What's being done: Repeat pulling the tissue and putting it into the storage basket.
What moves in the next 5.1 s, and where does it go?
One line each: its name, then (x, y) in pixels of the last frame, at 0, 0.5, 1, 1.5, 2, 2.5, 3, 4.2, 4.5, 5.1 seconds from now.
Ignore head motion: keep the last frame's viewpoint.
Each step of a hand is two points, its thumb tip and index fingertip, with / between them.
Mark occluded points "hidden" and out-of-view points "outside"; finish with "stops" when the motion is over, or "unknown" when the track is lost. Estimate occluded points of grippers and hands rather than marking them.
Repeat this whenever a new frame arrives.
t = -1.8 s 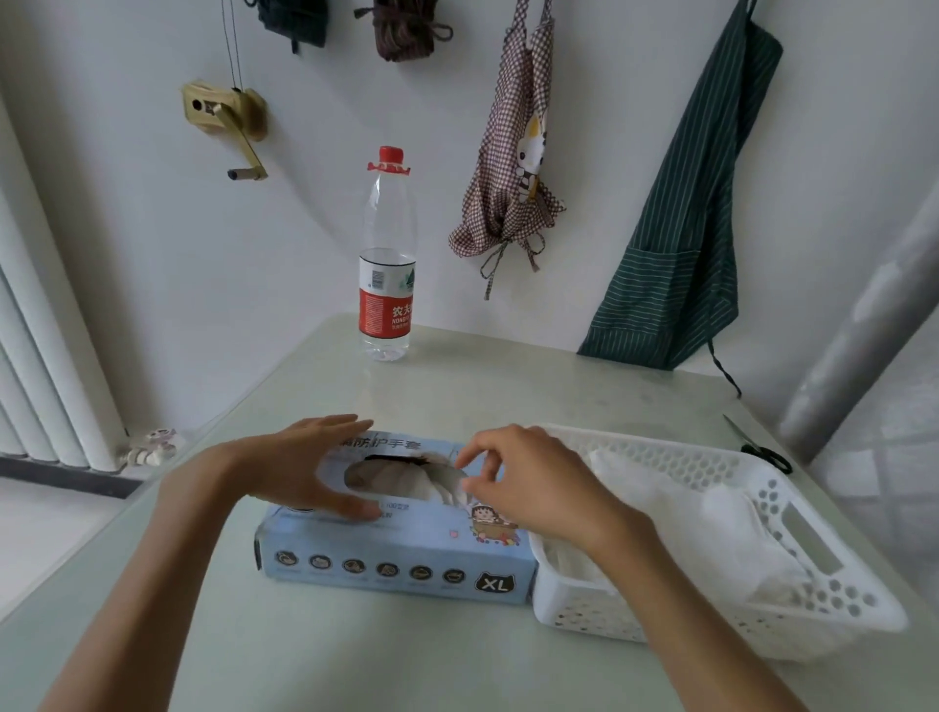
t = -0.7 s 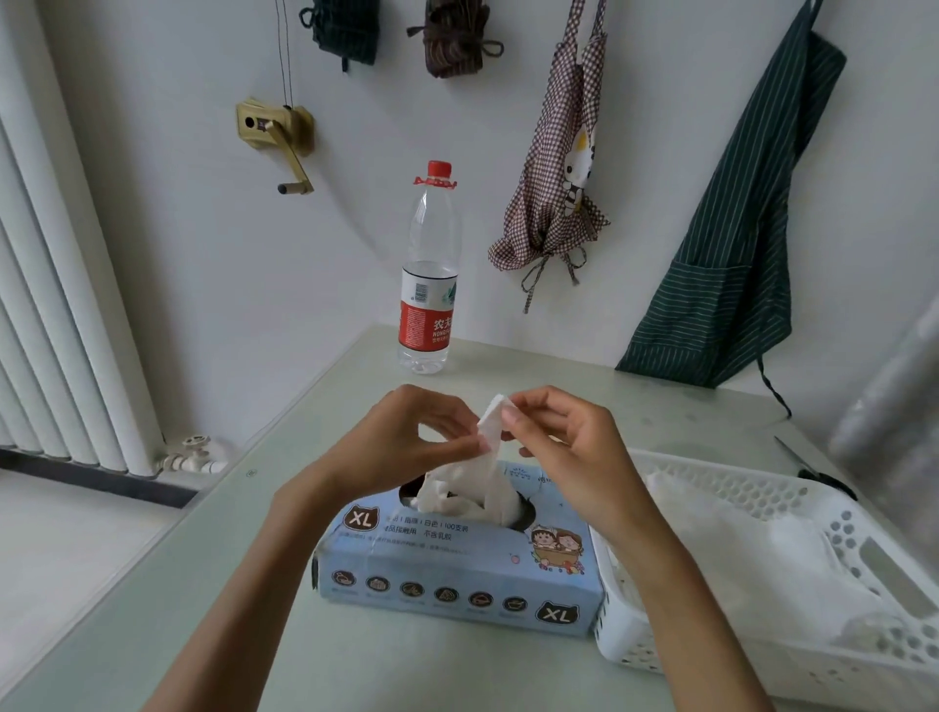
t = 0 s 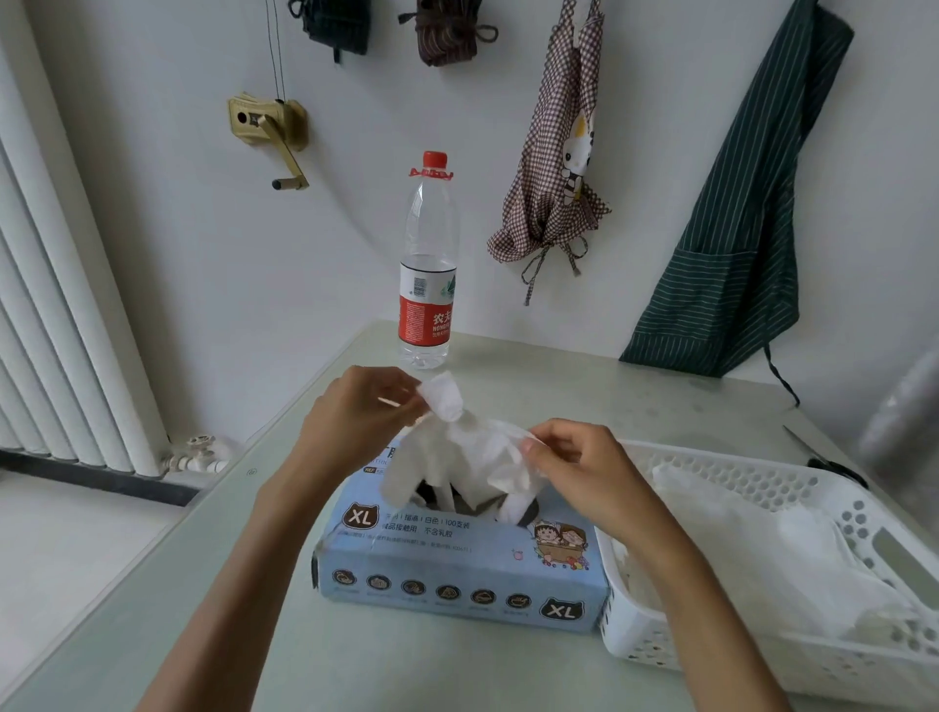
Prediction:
white disposable glove: (462, 455) (472, 469) (474, 451) (522, 444) (646, 418) (874, 420) (697, 391) (776, 544) (743, 548) (752, 549)
left hand: (429, 398)/(434, 395) (476, 432)/(487, 420) (415, 408)/(434, 405) (528, 428)/(520, 401) (593, 341)/(599, 357) (727, 366)/(736, 371) (595, 262)/(607, 249) (729, 517)/(652, 504) (674, 539)/(639, 513) (707, 575)/(699, 482)
right hand: (518, 436)/(509, 451) (503, 422)/(493, 440) (539, 417)/(535, 420) (550, 388)/(544, 388) (732, 311)/(721, 319) (925, 295)/(901, 304) (816, 221)/(806, 239) (833, 485)/(848, 461) (787, 571)/(765, 520) (775, 592)/(720, 497)

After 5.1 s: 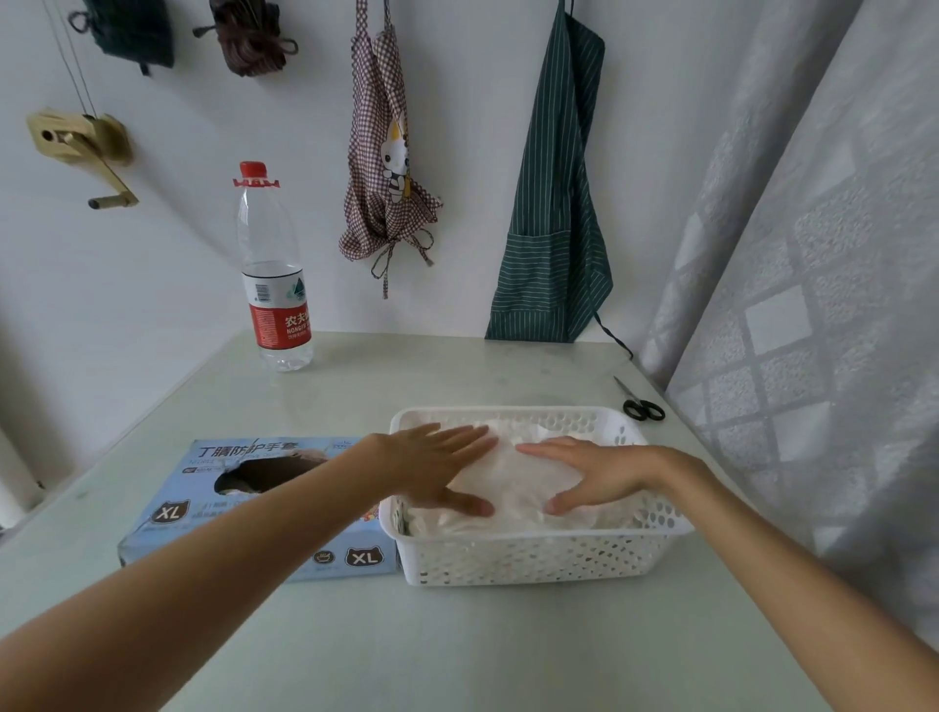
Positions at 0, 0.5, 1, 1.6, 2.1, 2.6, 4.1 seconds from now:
white disposable glove: hidden hidden hidden hidden hidden (278, 483) (293, 421)
left hand: (486, 506)/(495, 432) (469, 515)/(485, 439) (445, 515)/(442, 500) (433, 483)/(428, 478) (261, 478)/(259, 432) (255, 516)/(257, 431) (296, 467)/(303, 377)
right hand: (544, 509)/(515, 442) (551, 513)/(518, 447) (598, 504)/(576, 472) (609, 473)/(602, 479) (347, 448)/(336, 446) (298, 467)/(297, 469) (301, 384)/(301, 388)

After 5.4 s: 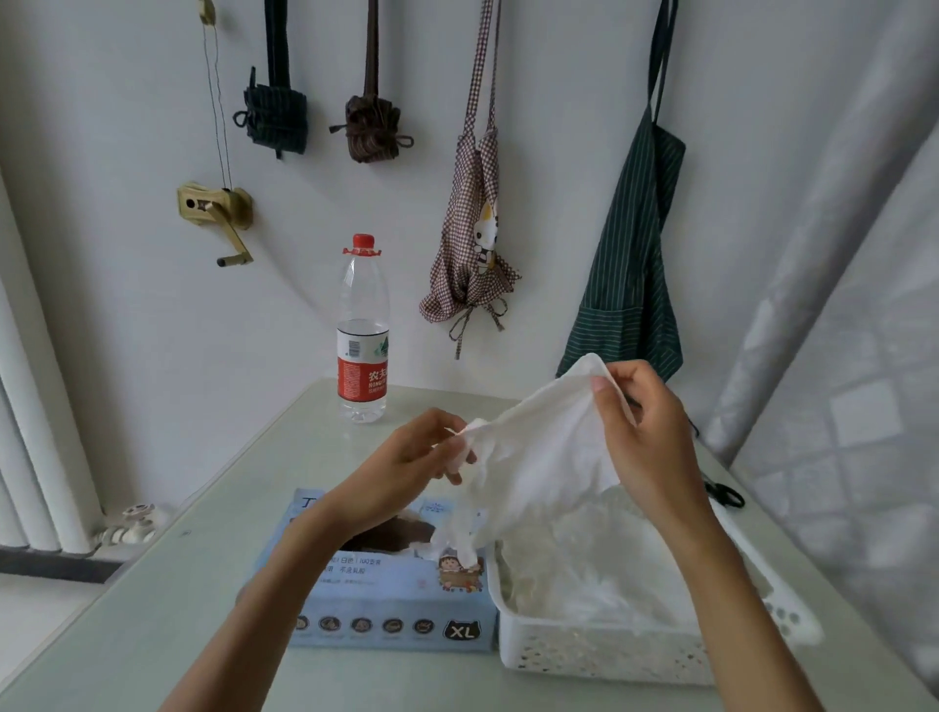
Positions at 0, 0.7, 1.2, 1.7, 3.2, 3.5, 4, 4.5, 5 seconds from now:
white disposable glove: (536, 455) (684, 436) (589, 424) (582, 499) (612, 563) (597, 568) stops
left hand: (462, 441)/(473, 441) (656, 441)/(657, 432) (519, 374)/(536, 393) (552, 421)/(551, 424) (595, 608)/(579, 517) (564, 568)/(568, 527) (512, 539)/(524, 540) (364, 566)/(345, 471) (363, 574)/(349, 478)
right hand: (596, 372)/(590, 382) (695, 326)/(691, 334) (659, 358)/(659, 359) (664, 450)/(671, 455) (662, 623)/(638, 527) (684, 589)/(663, 545) (666, 558)/(660, 557) (441, 525)/(431, 519) (412, 536)/(398, 543)

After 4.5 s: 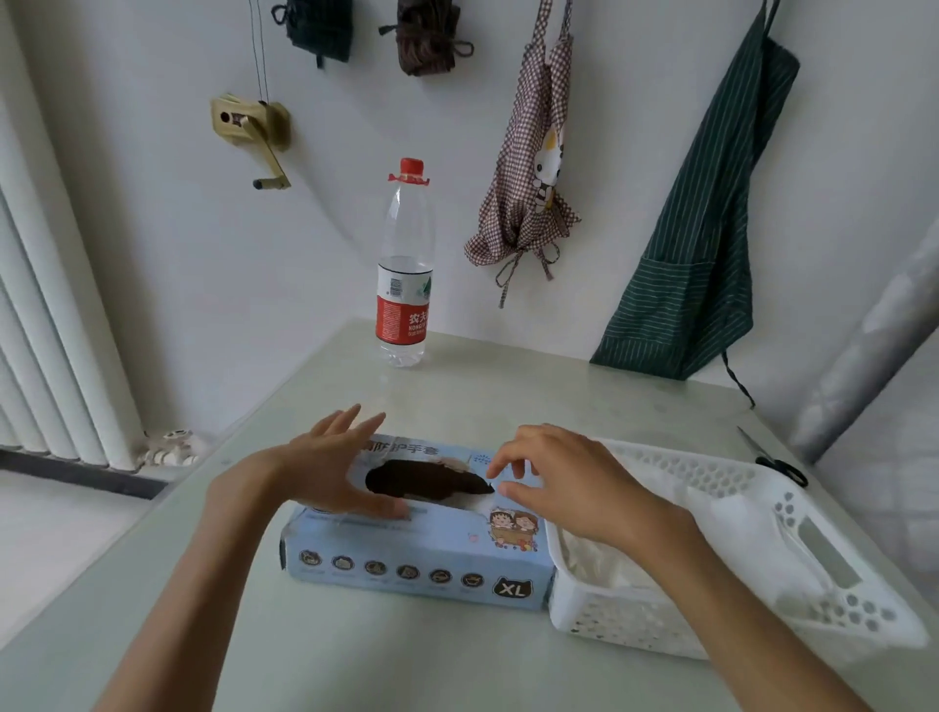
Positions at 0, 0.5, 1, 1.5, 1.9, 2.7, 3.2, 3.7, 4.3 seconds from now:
white disposable glove: hidden hidden (408, 483) (392, 414) (397, 427) (424, 402) (454, 382) (500, 322) (715, 373)
left hand: (414, 513)/(388, 413) (406, 520)/(391, 421) (407, 508)/(391, 411) (425, 429)/(431, 398) (406, 390)/(413, 403) (439, 410)/(441, 367) (419, 386)/(427, 402) (450, 296)/(457, 315) (565, 324)/(576, 345)
right hand: (493, 478)/(481, 471) (458, 486)/(443, 492) (419, 468)/(423, 464) (448, 357)/(440, 360) (483, 398)/(461, 401) (443, 403)/(440, 397) (493, 317)/(493, 311) (567, 207)/(561, 207) (765, 265)/(754, 276)

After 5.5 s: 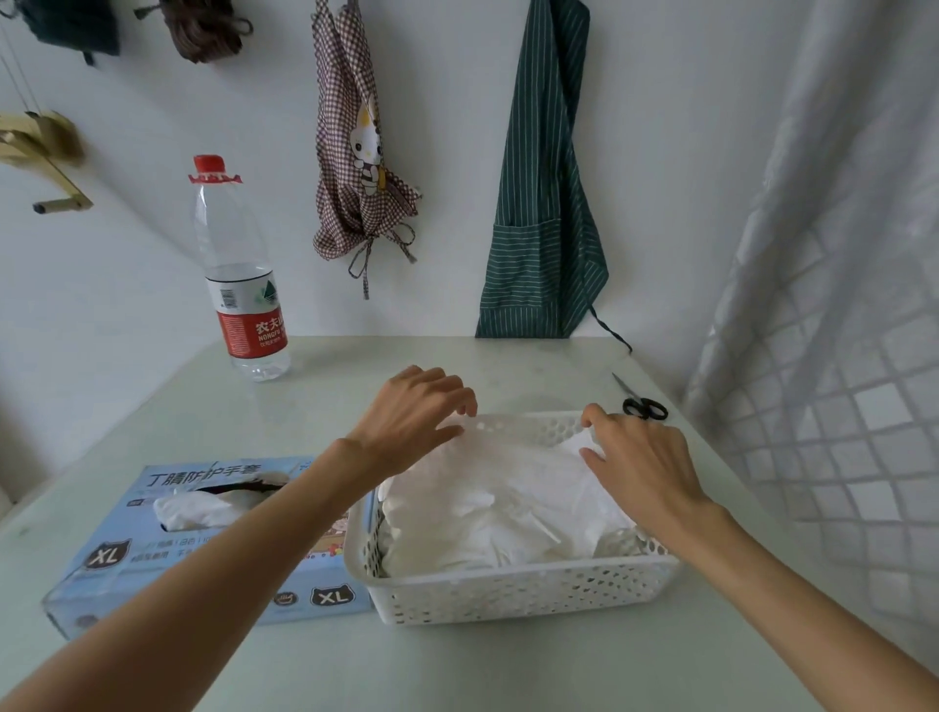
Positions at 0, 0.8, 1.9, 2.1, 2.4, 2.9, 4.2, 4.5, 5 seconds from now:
white disposable glove: (499, 487) (503, 497) (473, 494) (500, 504) stops
white disposable glove: (205, 508) (205, 508) (205, 508) (205, 508) (200, 509) (192, 509) (245, 453) (215, 451) (243, 438)
left hand: (465, 432)/(470, 415) (491, 535)/(468, 452) (438, 491)/(438, 446) (418, 475)/(422, 467) (317, 425)/(334, 421) (147, 545)/(191, 477) (158, 410)/(171, 424) (195, 426)/(198, 414) (210, 440)/(244, 404)
right hand: (576, 431)/(581, 408) (536, 520)/(531, 457) (485, 530)/(454, 449) (447, 461)/(433, 430) (475, 415)/(458, 409) (171, 496)/(202, 478) (293, 419)/(284, 424) (155, 478)/(202, 399) (234, 401)/(230, 409)

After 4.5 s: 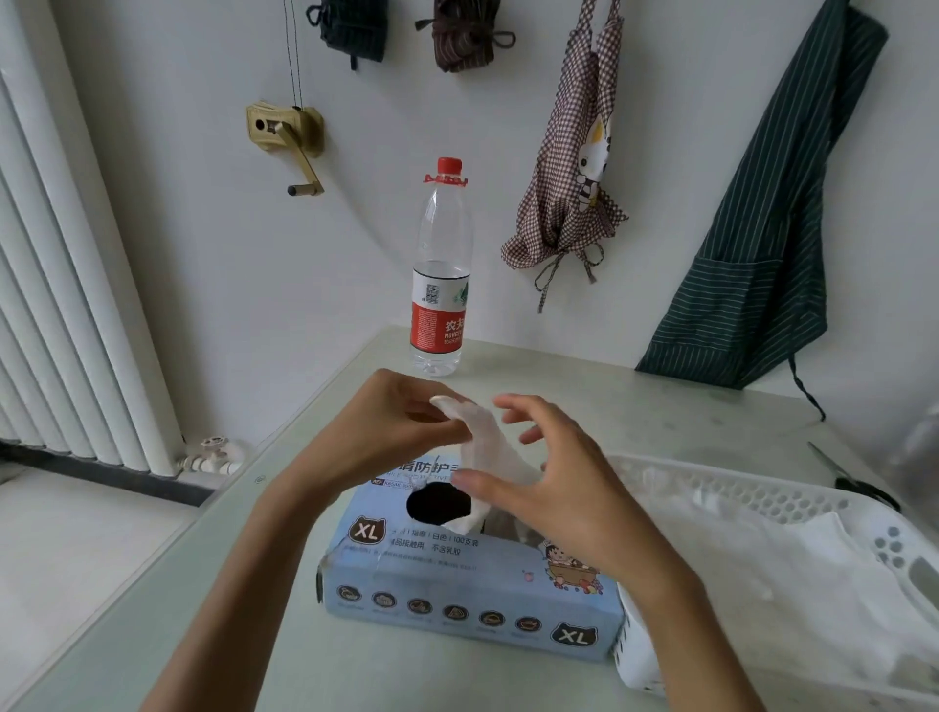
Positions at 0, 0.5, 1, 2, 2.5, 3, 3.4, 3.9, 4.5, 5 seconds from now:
white disposable glove: (491, 455) (519, 448) (548, 463) (743, 429) (902, 451) (881, 462) (830, 459) (774, 560) (751, 574) (762, 573)
left hand: (479, 426)/(489, 415) (512, 446)/(519, 412) (525, 441)/(519, 401) (677, 397)/(659, 430) (769, 396)/(759, 407) (747, 401)/(748, 416) (688, 382)/(701, 399) (714, 477)/(698, 470) (696, 452)/(697, 446) (731, 614)/(704, 513)
right hand: (456, 474)/(482, 399) (529, 410)/(514, 415) (546, 384)/(544, 426) (883, 313)/(870, 328) outside outside outside (901, 498)/(898, 508) (868, 496)/(878, 468) (813, 641)/(770, 534)

